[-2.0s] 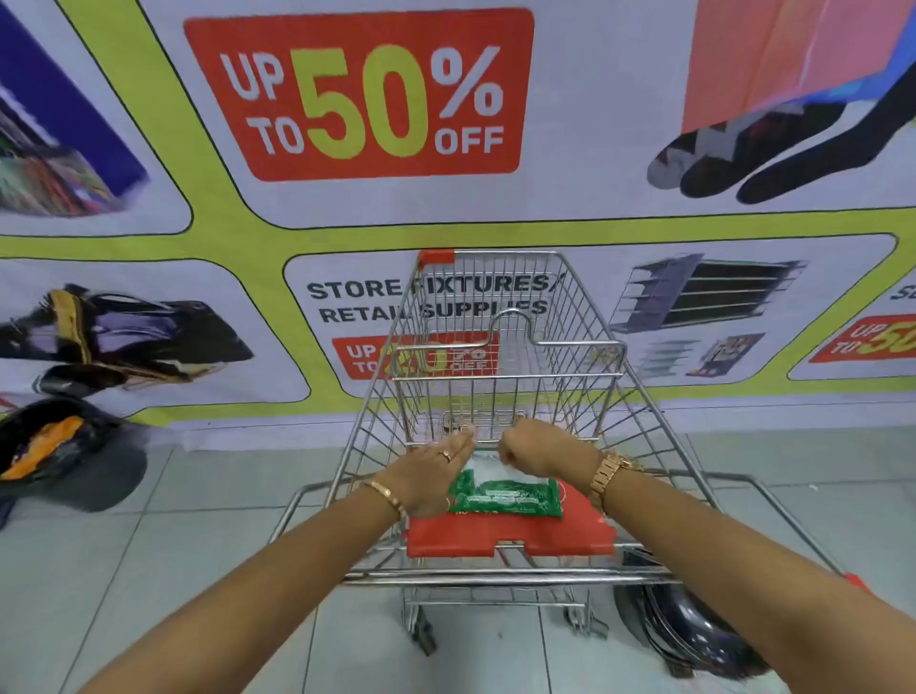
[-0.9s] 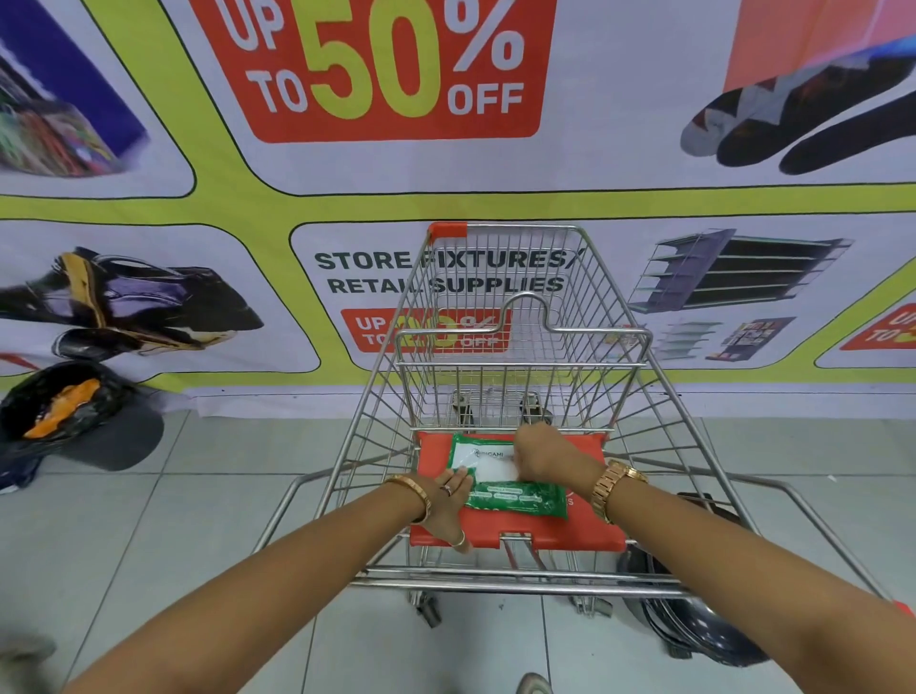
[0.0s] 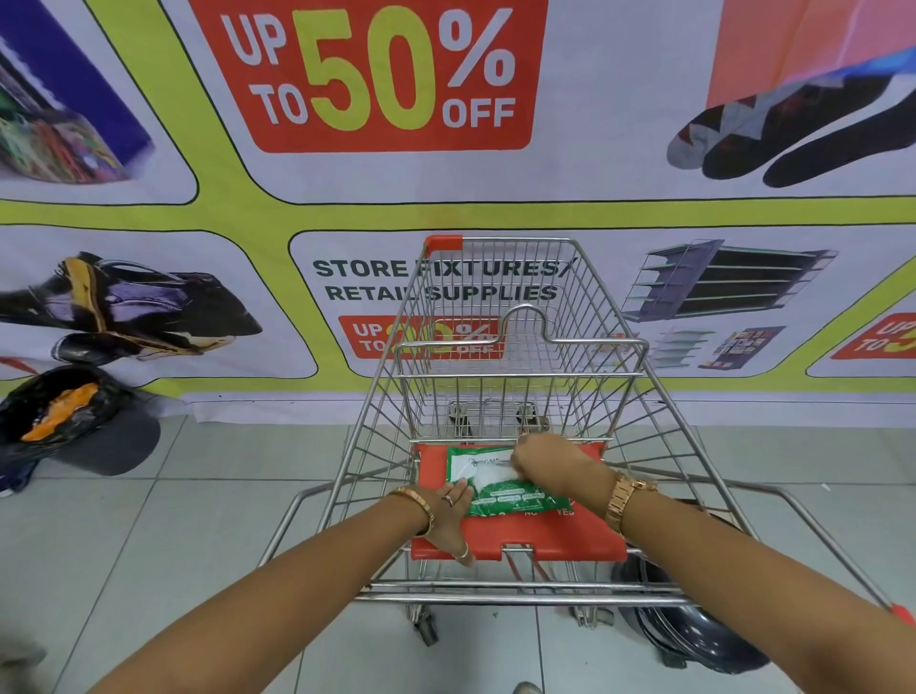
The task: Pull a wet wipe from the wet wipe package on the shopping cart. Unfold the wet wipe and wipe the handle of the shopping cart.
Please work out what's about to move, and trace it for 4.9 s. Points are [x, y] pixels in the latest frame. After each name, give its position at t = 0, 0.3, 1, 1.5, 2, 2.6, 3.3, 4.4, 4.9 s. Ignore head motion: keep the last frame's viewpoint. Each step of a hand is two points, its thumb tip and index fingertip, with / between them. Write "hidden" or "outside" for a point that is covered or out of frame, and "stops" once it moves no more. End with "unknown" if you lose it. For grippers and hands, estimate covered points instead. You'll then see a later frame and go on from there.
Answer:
white wet wipe: [497, 467] [493, 464] [509, 448] [541, 441] [536, 398] [452, 329] [429, 323] outside outside
left hand: [472, 562]/[471, 486] [473, 566]/[471, 485] [472, 565]/[472, 487] [476, 519]/[469, 489] [435, 398]/[444, 403] [438, 313]/[433, 343] [290, 327]/[311, 347] [325, 681]/outside outside
right hand: [534, 464]/[528, 468] [526, 454]/[523, 461] [527, 432]/[521, 426] [533, 429]/[533, 422] [550, 387]/[558, 351] [482, 302]/[477, 277] [575, 277]/[532, 297] outside unknown

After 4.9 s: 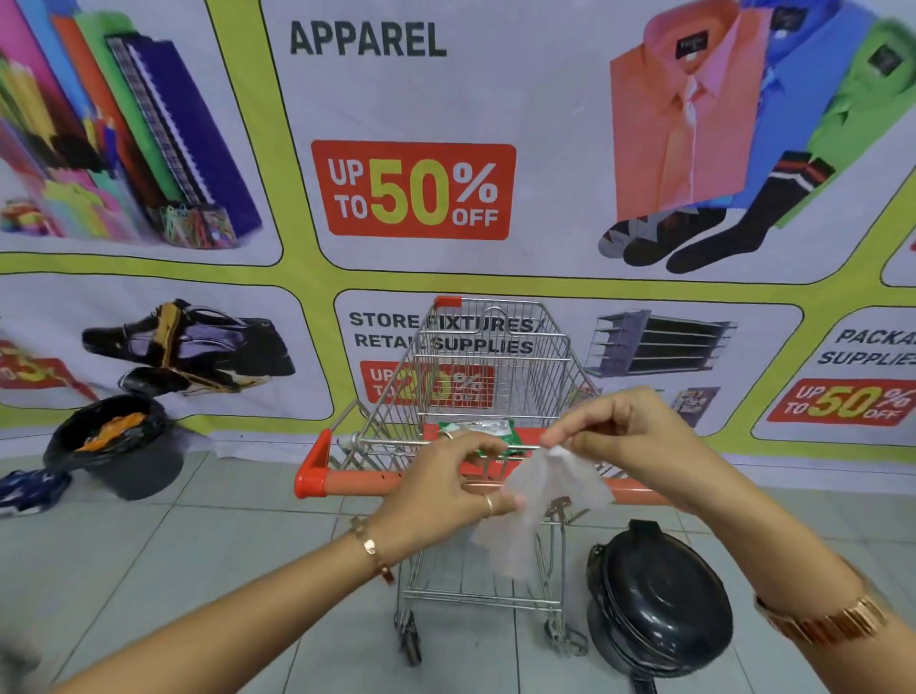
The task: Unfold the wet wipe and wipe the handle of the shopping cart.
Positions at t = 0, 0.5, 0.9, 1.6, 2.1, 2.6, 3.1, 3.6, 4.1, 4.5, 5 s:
white wet wipe: [538, 501] [554, 507] [527, 501] [506, 481] [505, 489] [509, 488] [501, 488] [484, 486] [523, 487] [450, 482] [502, 484]
left hand: [528, 503]/[520, 447] [529, 564]/[544, 466] [480, 532]/[480, 517] [449, 448]/[468, 435] [365, 426]/[361, 399] [355, 428]/[346, 401] [341, 423]/[331, 396] [340, 425]/[329, 400] [343, 422]/[331, 399] [350, 427]/[341, 400] [360, 429]/[347, 398]
right hand: [560, 439]/[542, 449] [568, 451]/[555, 457] [599, 439]/[589, 443] [604, 463]/[575, 464] [454, 465]/[472, 461] [453, 469]/[470, 505] [458, 472]/[466, 496] [442, 475]/[450, 498] [473, 471]/[479, 501] [400, 455]/[413, 484] [447, 463]/[456, 497]

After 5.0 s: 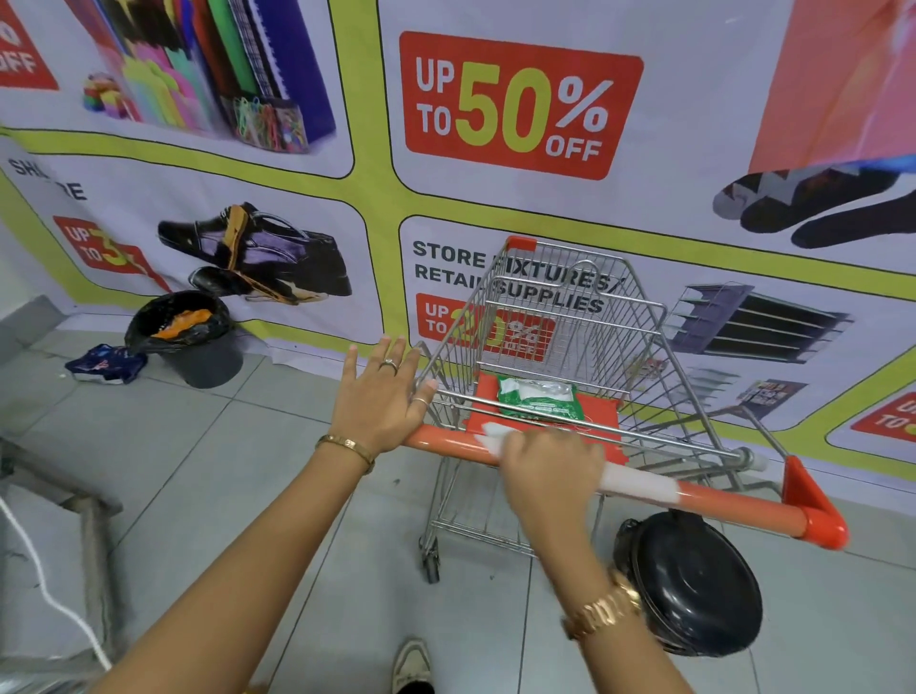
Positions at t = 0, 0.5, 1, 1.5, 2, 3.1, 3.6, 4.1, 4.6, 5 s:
white wet wipe: [577, 468] [656, 487] [701, 497] [683, 496] [659, 488] [589, 461] [658, 480] [510, 446] [676, 479] [760, 491]
left hand: [427, 378]/[415, 342] [427, 376]/[416, 341] [423, 376]/[411, 340] [422, 377]/[408, 340] [424, 378]/[411, 342] [422, 372]/[410, 337] [425, 374]/[415, 341] [411, 366]/[405, 342] [416, 371]/[414, 346] [420, 375]/[415, 346]
right hand: [519, 435]/[521, 469] [600, 452]/[598, 481] [639, 467]/[634, 493] [633, 469]/[630, 483] [621, 463]/[614, 485] [540, 429]/[538, 450] [580, 434]/[581, 461] [442, 414]/[483, 442] [616, 442]/[635, 484] [705, 451]/[691, 454]

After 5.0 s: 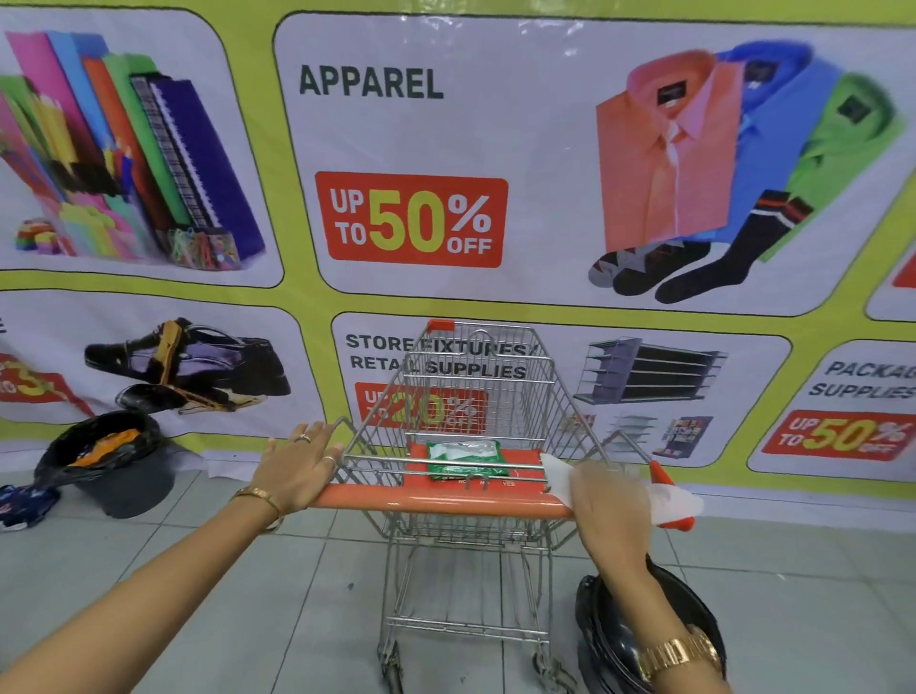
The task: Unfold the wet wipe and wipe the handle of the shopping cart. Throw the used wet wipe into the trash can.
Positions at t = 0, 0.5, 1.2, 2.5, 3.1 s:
white wet wipe: [624, 495] [603, 421] [792, 476] [809, 584] [708, 582]
left hand: [337, 445]/[334, 421] [471, 398]/[469, 366] [716, 448]/[714, 453] [734, 559]/[742, 565] [674, 566]/[664, 569]
right hand: [577, 469]/[571, 475] [645, 369]/[631, 375] outside/[898, 474] [880, 601]/[883, 596] [753, 588]/[748, 584]

